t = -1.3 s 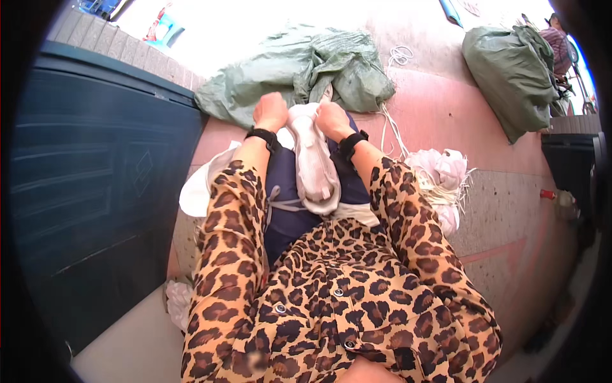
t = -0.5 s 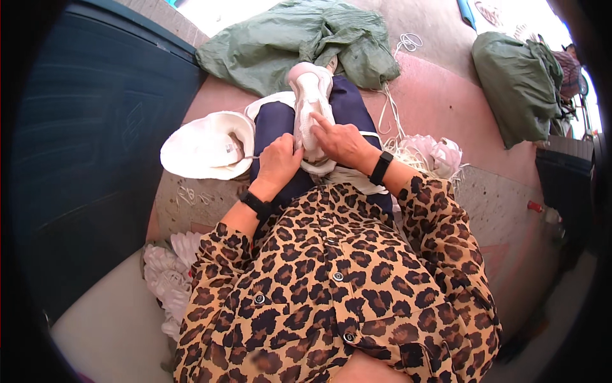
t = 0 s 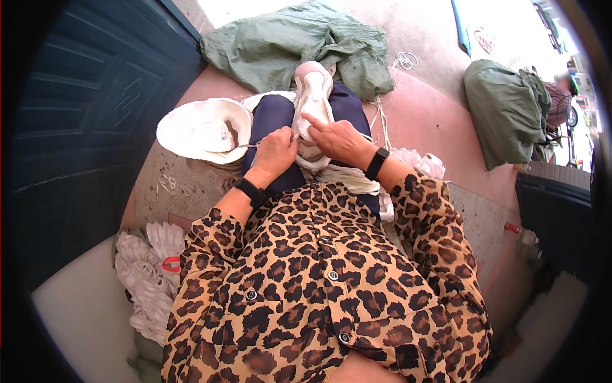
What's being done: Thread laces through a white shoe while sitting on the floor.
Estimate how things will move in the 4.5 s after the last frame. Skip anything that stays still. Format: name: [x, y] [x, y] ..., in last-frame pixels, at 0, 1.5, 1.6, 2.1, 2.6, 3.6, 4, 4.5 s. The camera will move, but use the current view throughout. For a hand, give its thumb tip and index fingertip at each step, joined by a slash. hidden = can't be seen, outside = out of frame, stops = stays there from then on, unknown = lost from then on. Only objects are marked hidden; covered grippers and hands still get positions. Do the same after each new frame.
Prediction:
white and pale pink sneaker: [313, 110] [311, 119] [312, 119] [314, 119] [318, 119] stops
flat white shoelace: hidden [332, 119] [324, 106] [318, 101] [320, 101] [319, 99] [326, 98] [350, 93]
left hand: [295, 139]/[289, 138] [305, 106]/[300, 100] [309, 105]/[305, 99] [313, 101]/[305, 98] [316, 103]/[308, 100] [313, 101]/[312, 96] [89, 75]/[90, 80] [111, 57]/[116, 50]
right hand: [318, 140]/[317, 133] [340, 118]/[334, 118] [336, 112]/[329, 108] [329, 104]/[328, 106] [331, 103]/[330, 101] [323, 104]/[324, 96] [403, 145]/[401, 138] [536, 169]/[535, 157]

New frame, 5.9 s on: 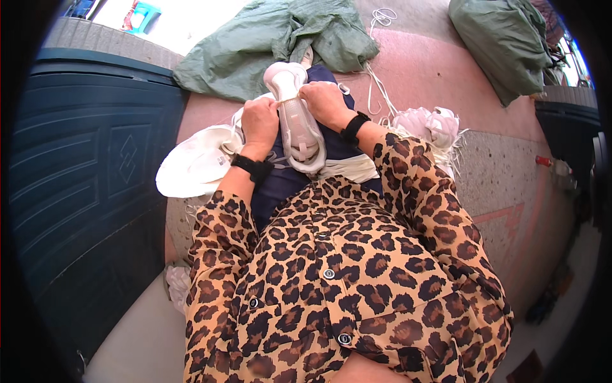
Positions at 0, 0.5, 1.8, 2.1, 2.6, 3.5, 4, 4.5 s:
white and pale pink sneaker: [295, 117] [299, 117] [309, 119] [311, 119] [312, 118] [303, 108] [302, 119] [305, 109]
flat white shoelace: [289, 99] [294, 103] [302, 92] [302, 92] [304, 89] [297, 97] [292, 98] [297, 99]
left hand: [279, 104]/[272, 104] [283, 114]/[281, 112] [307, 101]/[303, 98] [302, 100]/[298, 101] [302, 101]/[301, 98] [302, 129]/[296, 128] [295, 110]/[289, 102] [306, 118]/[307, 106]
right hand: [306, 98]/[306, 98] [316, 103]/[313, 99] [314, 93]/[310, 85] [313, 94]/[311, 88] [311, 93]/[312, 88] [310, 127]/[304, 120] [301, 107]/[305, 107] [320, 117]/[321, 116]

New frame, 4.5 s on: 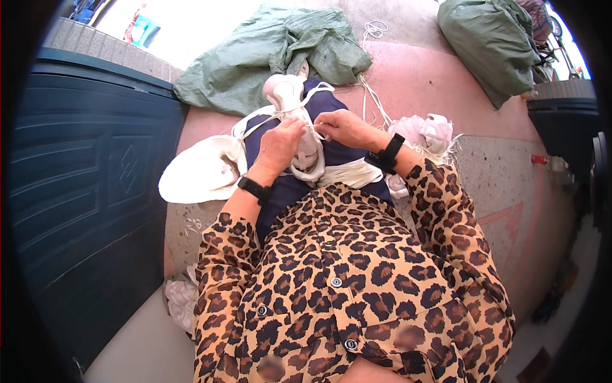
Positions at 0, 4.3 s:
left hand: [301, 129]/[302, 117] [96, 113]/[91, 128]
right hand: [314, 127]/[315, 127] [558, 57]/[555, 54]

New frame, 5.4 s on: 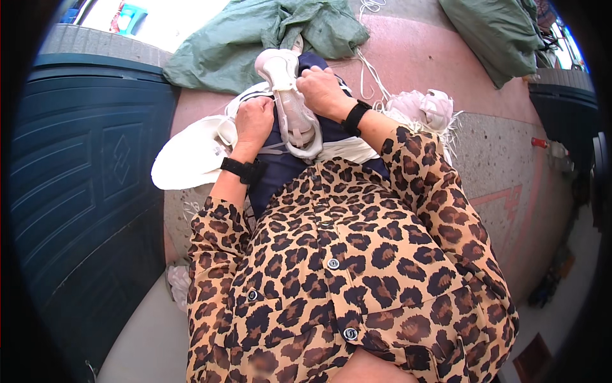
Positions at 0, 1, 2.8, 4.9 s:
left hand: [272, 101]/[270, 104] [284, 109]/[271, 104] [276, 90]/[274, 88] [260, 86]/[258, 78]
right hand: [307, 90]/[304, 91] [304, 94]/[304, 92] [385, 29]/[377, 33] [311, 92]/[307, 92]

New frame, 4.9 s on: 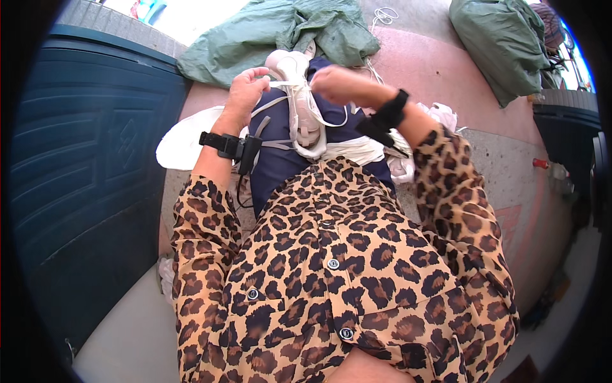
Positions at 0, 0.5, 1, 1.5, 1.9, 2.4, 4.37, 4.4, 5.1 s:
left hand: [269, 81]/[268, 72] [298, 77]/[297, 66] [168, 59]/[174, 64] [249, 85]/[256, 98] [282, 105]/[280, 105] [274, 108]/[273, 108] [279, 64]/[283, 63] [285, 71]/[287, 70] [286, 106]/[284, 104]

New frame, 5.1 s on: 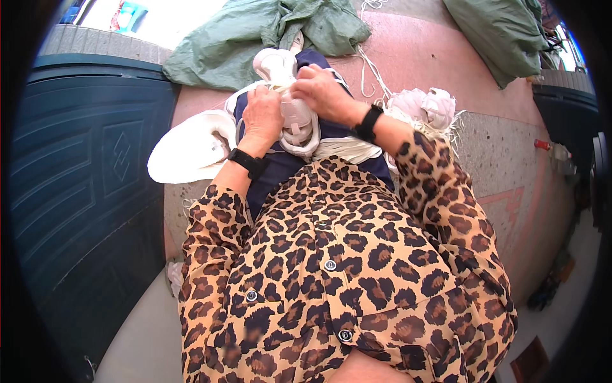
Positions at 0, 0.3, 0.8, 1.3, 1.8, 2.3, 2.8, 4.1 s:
flat white shoelace: [282, 88] [283, 89] [288, 90] [289, 90] [296, 90] [287, 93] stops
left hand: [277, 103]/[275, 102] [274, 101]/[269, 100] [286, 93]/[287, 99] [284, 99]/[282, 93] [283, 100]/[286, 87] [291, 115]/[293, 110] [292, 119]/[295, 110] [155, 139]/[155, 139]
right hand: [297, 99]/[296, 97] [296, 111]/[296, 106] [300, 98]/[296, 92] [296, 97]/[300, 95] [311, 84]/[313, 87] [300, 93]/[295, 89] [301, 97]/[302, 96] [399, 100]/[399, 97]

